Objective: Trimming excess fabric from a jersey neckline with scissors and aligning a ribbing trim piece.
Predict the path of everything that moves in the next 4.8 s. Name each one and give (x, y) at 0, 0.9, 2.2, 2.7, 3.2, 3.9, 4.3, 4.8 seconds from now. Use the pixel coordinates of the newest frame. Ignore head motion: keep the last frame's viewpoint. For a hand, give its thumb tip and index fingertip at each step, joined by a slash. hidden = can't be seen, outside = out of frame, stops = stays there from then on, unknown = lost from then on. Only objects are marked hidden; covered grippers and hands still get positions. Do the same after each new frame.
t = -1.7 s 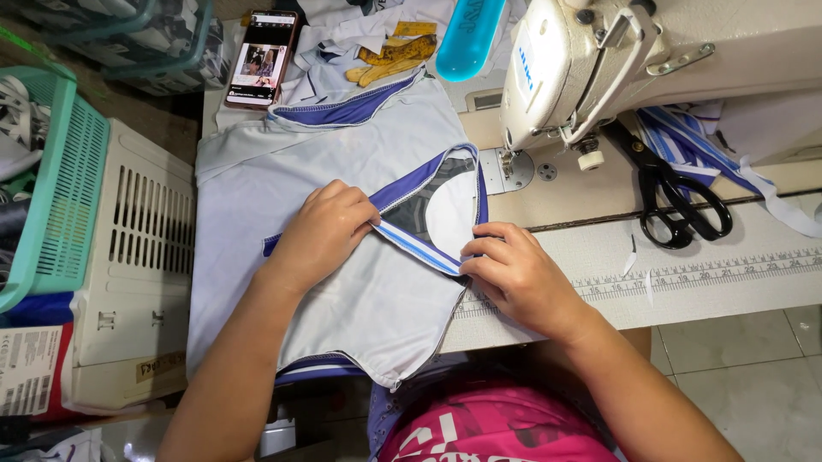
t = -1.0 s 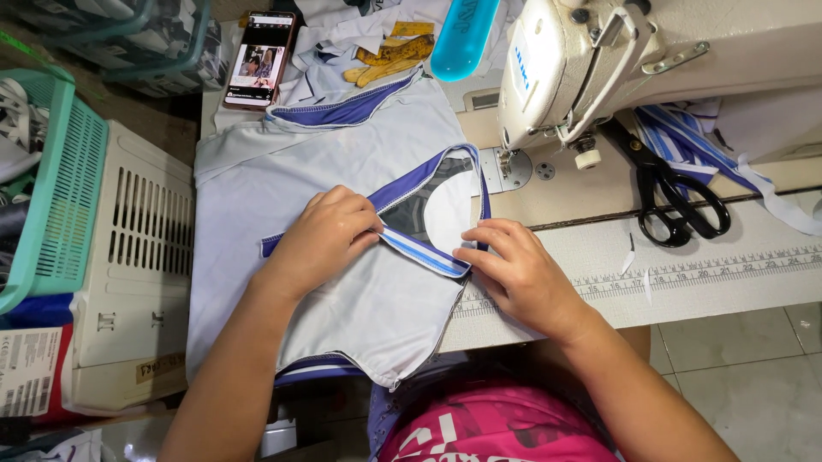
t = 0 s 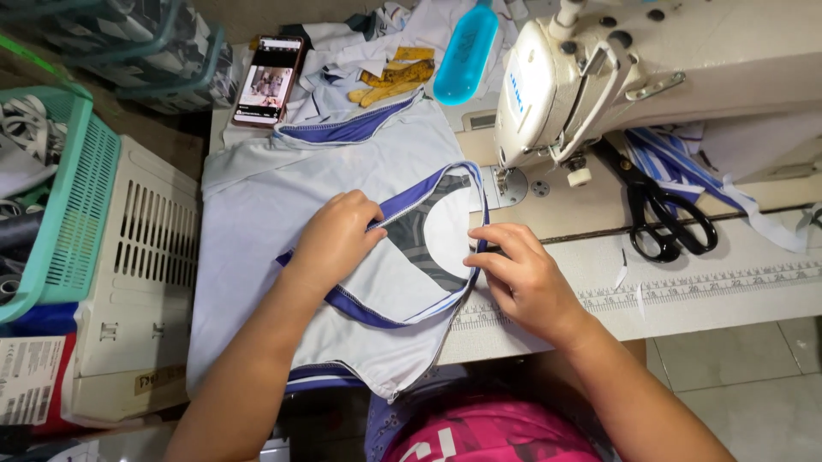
purple ribbing trim with blue and white stripes: (484, 212) (476, 261) (474, 257) (475, 260) (476, 256) (472, 245) (468, 249) (476, 221)
left hand: (379, 230)/(378, 218) (372, 228)/(374, 214) (345, 222)/(356, 218) (352, 226)/(354, 220) (336, 204)/(339, 206) (342, 223)/(351, 218) (366, 218)/(362, 209) (375, 220)/(373, 213)
right hand: (485, 265)/(466, 263) (450, 191)/(434, 187) (449, 172)/(444, 176) (458, 178)/(450, 179) (452, 164)/(450, 171) (457, 164)/(451, 167) (459, 172)/(440, 161) (495, 216)/(485, 206)

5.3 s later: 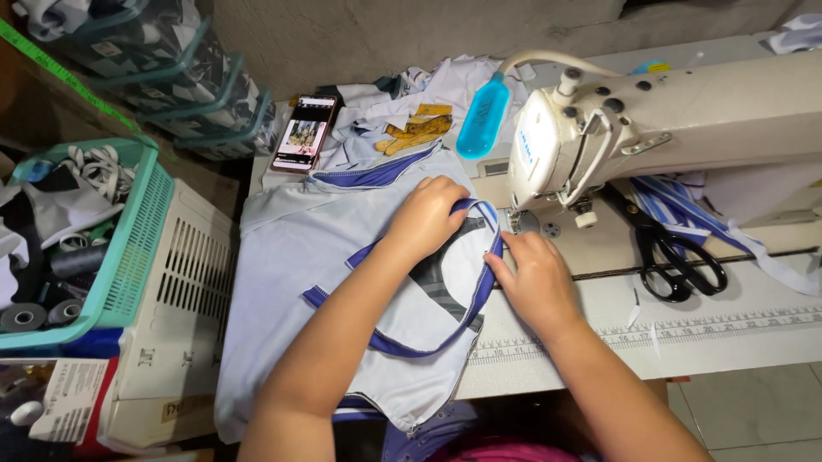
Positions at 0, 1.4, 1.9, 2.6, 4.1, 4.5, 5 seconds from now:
purple ribbing trim with blue and white stripes: (493, 254) (505, 243) (505, 245) (495, 296) (496, 261) (499, 268) (499, 273)
left hand: (462, 212)/(466, 196) (469, 208)/(474, 199) (478, 204)/(477, 198) (361, 260)/(359, 252) (370, 237)/(371, 222) (375, 253)/(377, 239) (376, 260)/(375, 245)
right hand: (486, 255)/(504, 235) (498, 258)/(499, 243) (500, 260)/(500, 246) (476, 230)/(462, 225) (418, 207)/(425, 207) (434, 207)/(434, 203) (432, 208)/(429, 202)

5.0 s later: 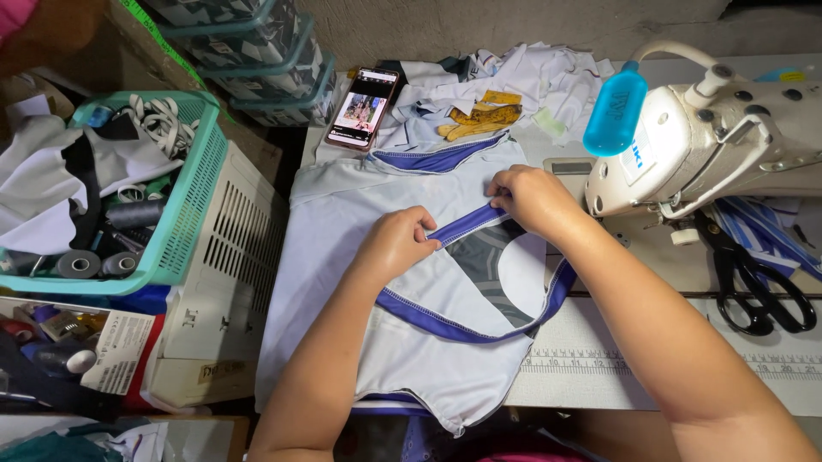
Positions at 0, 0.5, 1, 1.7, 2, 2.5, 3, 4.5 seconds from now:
purple ribbing trim with blue and white stripes: (564, 277) (567, 269) (564, 271) (562, 269) (560, 270) (560, 269) (556, 284) (547, 275)
left hand: (433, 247)/(432, 231) (439, 234)/(445, 232) (435, 230)/(443, 228) (434, 238)/(439, 232) (432, 240)/(439, 233) (427, 240)/(435, 232) (435, 242)/(439, 235) (535, 212)/(544, 207)
right hand: (495, 200)/(493, 193) (508, 206)/(505, 198) (540, 198)/(532, 186) (543, 186)/(531, 177) (543, 188)/(530, 180) (542, 189)/(530, 182) (544, 214)/(529, 213) (546, 339)/(546, 336)

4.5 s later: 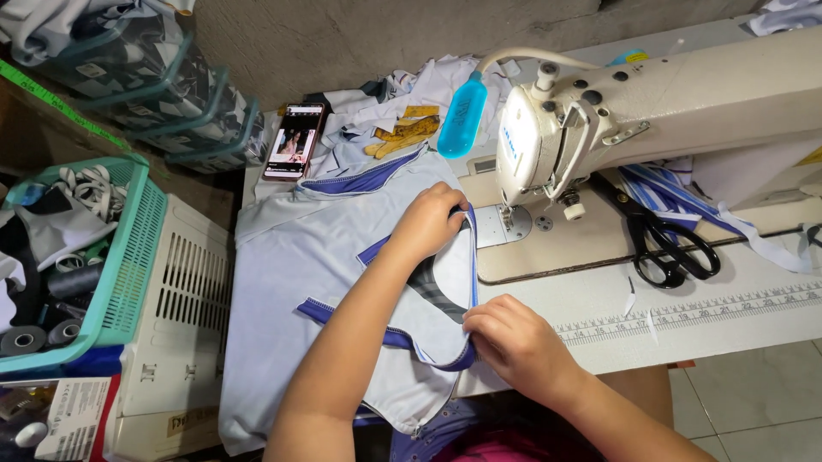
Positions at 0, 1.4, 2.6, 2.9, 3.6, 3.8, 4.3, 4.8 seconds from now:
purple ribbing trim with blue and white stripes: (473, 272) (475, 253) (481, 247) (483, 247) (490, 248) stops
left hand: (460, 214)/(468, 209) (334, 273)/(339, 295) (338, 266)/(353, 259) (328, 248)/(341, 246) (334, 250)/(334, 260) (332, 234)/(332, 249) (339, 232)/(340, 244) (350, 262)/(353, 260)
right hand: (470, 332)/(469, 330) (471, 318)/(469, 322) (453, 335)/(453, 312) (470, 328)/(469, 327) (477, 322)/(468, 325) (479, 320)/(468, 322) (478, 319)/(465, 319) (472, 325)/(462, 321)

